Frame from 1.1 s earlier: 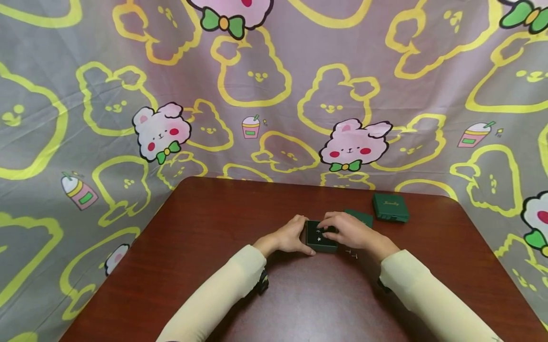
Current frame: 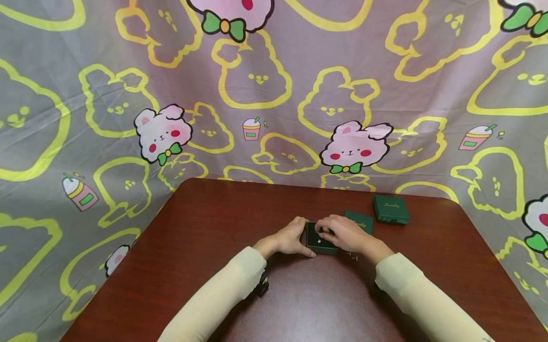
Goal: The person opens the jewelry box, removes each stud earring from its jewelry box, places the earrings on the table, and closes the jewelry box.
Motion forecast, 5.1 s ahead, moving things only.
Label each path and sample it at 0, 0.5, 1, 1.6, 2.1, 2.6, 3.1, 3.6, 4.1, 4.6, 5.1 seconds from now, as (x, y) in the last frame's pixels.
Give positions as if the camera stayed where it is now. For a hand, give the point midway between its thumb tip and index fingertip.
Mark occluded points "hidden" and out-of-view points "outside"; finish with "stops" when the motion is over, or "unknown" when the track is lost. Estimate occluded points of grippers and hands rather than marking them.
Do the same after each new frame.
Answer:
small silver stud earring: (321, 231) (322, 231) (323, 230) (323, 229) (327, 230) (339, 233) (348, 243) (349, 258) (345, 263) stops
right hand: (317, 235) (319, 236) (320, 234) (320, 233) (324, 231) (337, 231) (347, 241) (350, 259) (347, 262) (352, 245) (344, 230)

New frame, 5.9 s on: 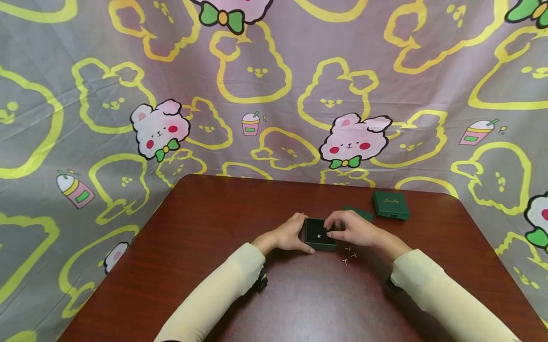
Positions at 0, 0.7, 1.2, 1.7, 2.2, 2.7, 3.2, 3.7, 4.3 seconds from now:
small silver stud earring: (319, 236) (319, 236) (319, 237) (319, 237) (319, 238) (320, 237) (321, 236) (325, 234) (336, 235)
right hand: (326, 232) (319, 238) (319, 240) (319, 240) (319, 241) (320, 241) (321, 241) (325, 237) (335, 236)

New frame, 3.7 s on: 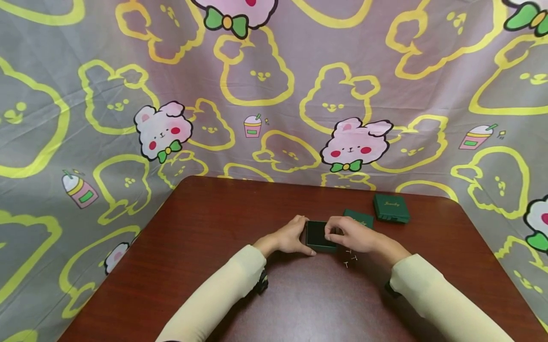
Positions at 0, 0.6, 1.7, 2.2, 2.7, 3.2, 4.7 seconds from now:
small silver stud earring: (326, 237) (337, 237) (348, 250) (353, 264) stops
right hand: (326, 239) (336, 238) (348, 251) (353, 264) (352, 262) (348, 241) (348, 226)

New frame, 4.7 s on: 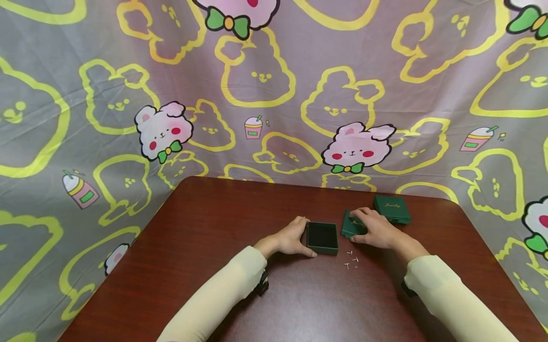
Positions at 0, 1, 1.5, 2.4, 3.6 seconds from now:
green jewelry box lid: (355, 224) (354, 230) (354, 233) (348, 223) (321, 233)
right hand: (350, 228) (349, 221) (347, 233) (341, 223) (315, 234)

